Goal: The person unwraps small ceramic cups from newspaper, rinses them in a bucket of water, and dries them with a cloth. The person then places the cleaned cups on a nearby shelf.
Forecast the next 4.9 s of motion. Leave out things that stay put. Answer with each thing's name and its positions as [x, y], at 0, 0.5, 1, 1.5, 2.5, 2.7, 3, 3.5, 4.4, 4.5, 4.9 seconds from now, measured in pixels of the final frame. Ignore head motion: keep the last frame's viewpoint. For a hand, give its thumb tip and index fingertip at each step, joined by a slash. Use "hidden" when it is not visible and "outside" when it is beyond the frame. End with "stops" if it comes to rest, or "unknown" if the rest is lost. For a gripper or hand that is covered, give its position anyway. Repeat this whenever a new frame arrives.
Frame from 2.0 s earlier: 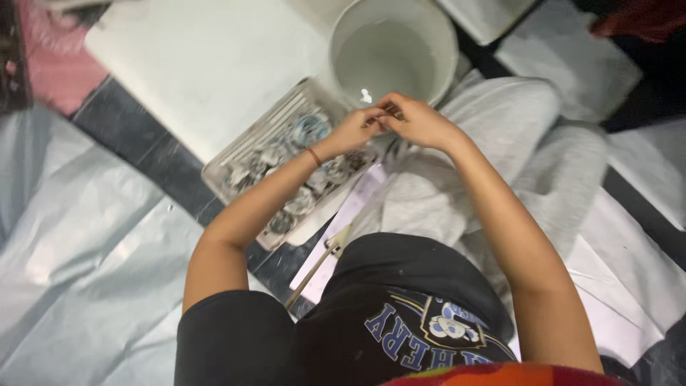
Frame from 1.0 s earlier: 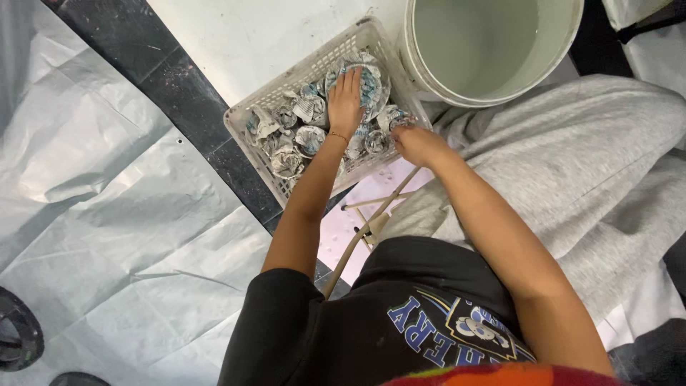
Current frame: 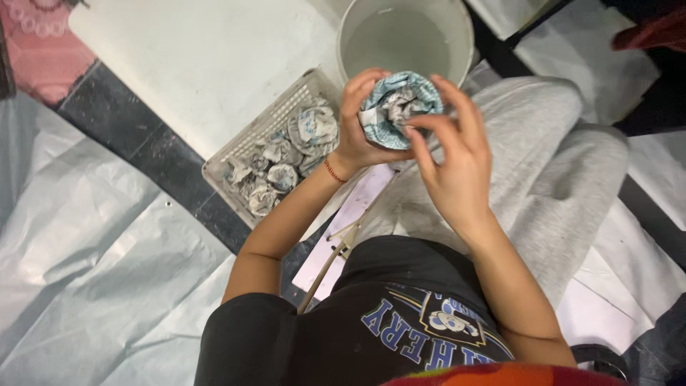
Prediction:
blue and white ceramic cup: hidden hidden [478, 180] [489, 177] [453, 159] [467, 160] [473, 161] [412, 166] [287, 178] [287, 179] [290, 174]
blue-printed newspaper wrapping: [400, 109] [532, 139] [490, 105] [509, 97] [524, 63] [521, 60] [506, 55] [391, 78] [241, 164] [244, 164] [254, 174]
left hand: [422, 151]/[373, 86] [520, 188]/[494, 78] [457, 141]/[468, 111] [471, 163]/[475, 116] [440, 176]/[452, 103] [454, 177]/[448, 91] [430, 175]/[435, 96] [367, 86]/[367, 59] [264, 165]/[247, 155] [264, 157]/[246, 151] [263, 158]/[239, 152]
right hand: [409, 134]/[415, 126] [644, 187]/[636, 180] [524, 162]/[576, 116] [581, 131]/[564, 118] [485, 183]/[506, 115] [454, 211]/[507, 113] [449, 205]/[502, 116] [400, 205]/[416, 124] [292, 197]/[275, 155] [291, 198]/[273, 156] [303, 193]/[282, 150]

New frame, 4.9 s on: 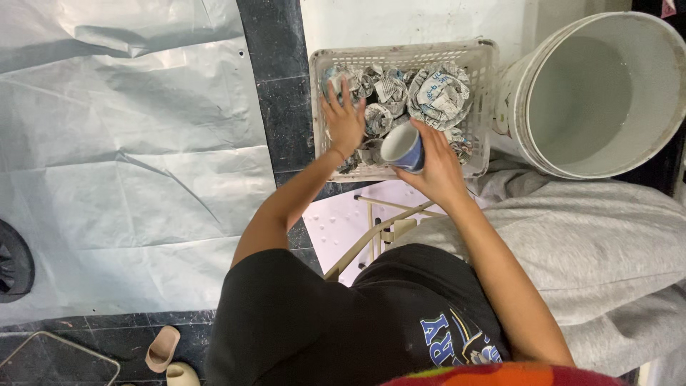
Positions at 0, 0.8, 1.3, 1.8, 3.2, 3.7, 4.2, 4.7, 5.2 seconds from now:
blue and white ceramic cup: [403, 146] [580, 118] [545, 131] [546, 137] [554, 127] [550, 105] [553, 114] [560, 120] [555, 116]
left hand: [366, 97]/[348, 73] [554, 114]/[559, 86] [528, 132]/[530, 134] [533, 136]/[526, 136] [559, 119]/[551, 103] [527, 89]/[543, 99] [536, 97]/[545, 106] [543, 98]/[554, 103] [543, 96]/[548, 109]
right hand: [398, 171]/[417, 119] [588, 126]/[616, 101] [564, 127]/[567, 131] [566, 130]/[559, 141] [569, 125]/[573, 124] [559, 114]/[574, 102] [555, 104]/[565, 103] [562, 104]/[556, 105] [556, 113]/[548, 116]

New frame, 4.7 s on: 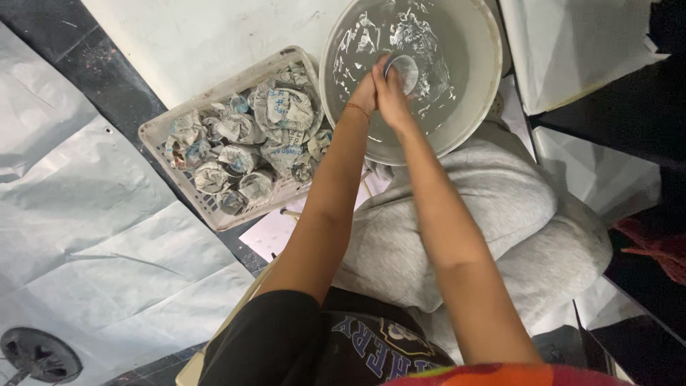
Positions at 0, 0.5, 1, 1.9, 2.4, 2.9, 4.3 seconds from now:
blue and white ceramic cup: [402, 74] [398, 70] [388, 72] [413, 86] [404, 83] [411, 74] [428, 132]
left hand: [385, 52]/[399, 52] [384, 49]/[397, 60] [386, 50]/[392, 60] [413, 67]/[407, 59] [394, 63]/[393, 70] [390, 59]/[397, 56] [425, 148]/[423, 135]
right hand: [378, 68]/[389, 61] [383, 76]/[389, 73] [389, 73]/[382, 73] [416, 72]/[405, 73] [408, 69]/[401, 79] [435, 59]/[413, 58] [642, 254]/[653, 253]

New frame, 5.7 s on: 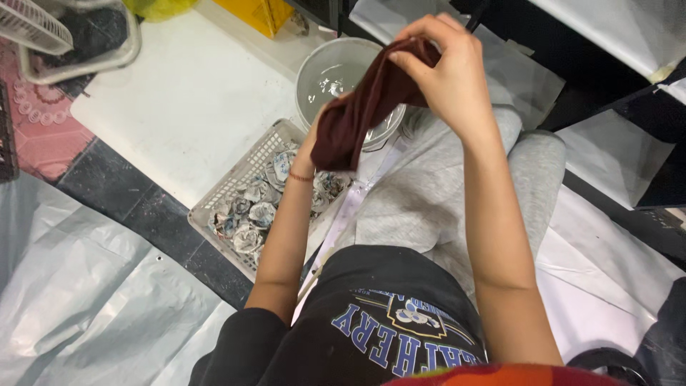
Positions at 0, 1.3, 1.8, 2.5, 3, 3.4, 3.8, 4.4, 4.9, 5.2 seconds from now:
blue and white ceramic cup: hidden [366, 110] [384, 112] [427, 118] [420, 195] [426, 211] [446, 210] [441, 211] [456, 210] [460, 207]
maroon cloth: [370, 99] [312, 36] [364, 122] [436, 128] [440, 208] [448, 218] [464, 223] [457, 225] [471, 230] [472, 227]
left hand: [346, 118]/[352, 98] [352, 108]/[353, 107] [361, 116]/[358, 102] [383, 111]/[386, 85] [378, 225]/[428, 154] [376, 172]/[457, 154] [437, 197]/[452, 166] [431, 173]/[452, 172] [442, 186]/[457, 180] [448, 203]/[463, 194]
right hand: [396, 51]/[407, 36] [344, 55]/[352, 45] [371, 185]/[371, 150] [423, 120]/[453, 92] [480, 179]/[450, 142] [478, 180]/[453, 160] [450, 191]/[506, 213] [432, 219]/[484, 234] [487, 208]/[506, 194] [461, 195]/[510, 226]

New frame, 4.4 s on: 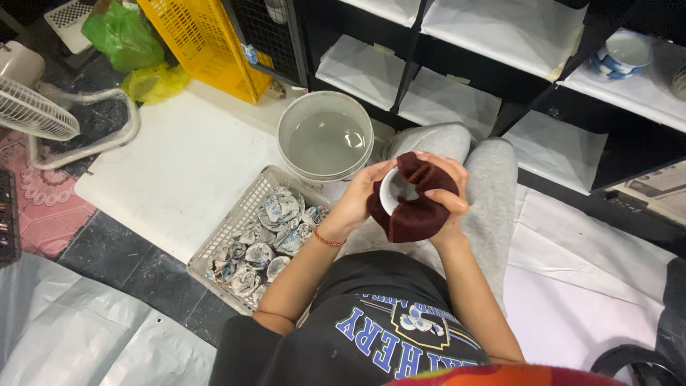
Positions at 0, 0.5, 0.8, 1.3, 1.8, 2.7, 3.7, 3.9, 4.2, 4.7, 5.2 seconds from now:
blue and white ceramic cup: [403, 192] [418, 192] [421, 189] [428, 181] [409, 183] [401, 187] [410, 187] [411, 189] [413, 193] [421, 177] [409, 192]
maroon cloth: [418, 200] [434, 206] [435, 203] [439, 195] [430, 209] [417, 212] [408, 214] [412, 195] [403, 221] [416, 203] [416, 225]
left hand: [390, 166]/[409, 164] [401, 174]/[413, 167] [412, 191]/[424, 182] [400, 172]/[414, 168] [413, 219]/[410, 156] [409, 211]/[418, 164] [416, 212]/[424, 169] [422, 197]/[420, 166] [402, 222]/[425, 175] [424, 202]/[425, 155] [401, 176]/[421, 172]
right hand: [394, 196]/[433, 192] [440, 181]/[455, 171] [417, 175]/[460, 190] [419, 175]/[462, 186] [426, 196]/[438, 182] [434, 205]/[428, 192] [427, 205]/[422, 183] [436, 188]/[428, 175] [407, 216]/[408, 192] [412, 198]/[419, 181] [420, 231]/[409, 200]

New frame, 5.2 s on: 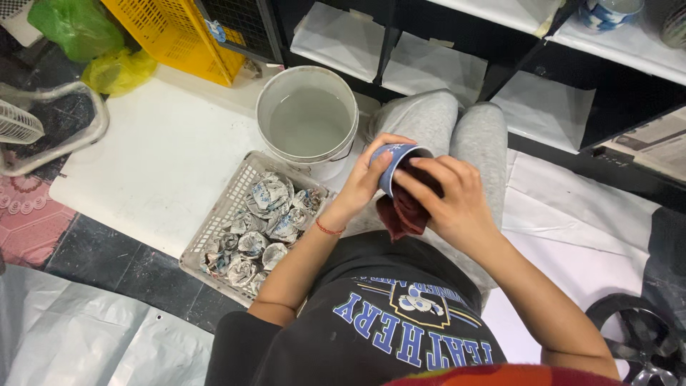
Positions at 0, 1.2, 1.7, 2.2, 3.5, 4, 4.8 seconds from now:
maroon cloth: [408, 202] [399, 211] [478, 181] [474, 185] [465, 144] [476, 132] [381, 183]
left hand: [389, 152]/[410, 145] [405, 155]/[415, 158] [375, 163]/[401, 153] [367, 146]/[397, 154] [368, 143]/[396, 156] [369, 144]/[396, 156] [386, 159]/[405, 164]
right hand: [413, 207]/[399, 176] [414, 204]/[406, 177] [494, 172]/[471, 167] [479, 182]/[498, 174] [475, 117]/[485, 113] [503, 74]/[505, 69] [400, 208]/[405, 155]

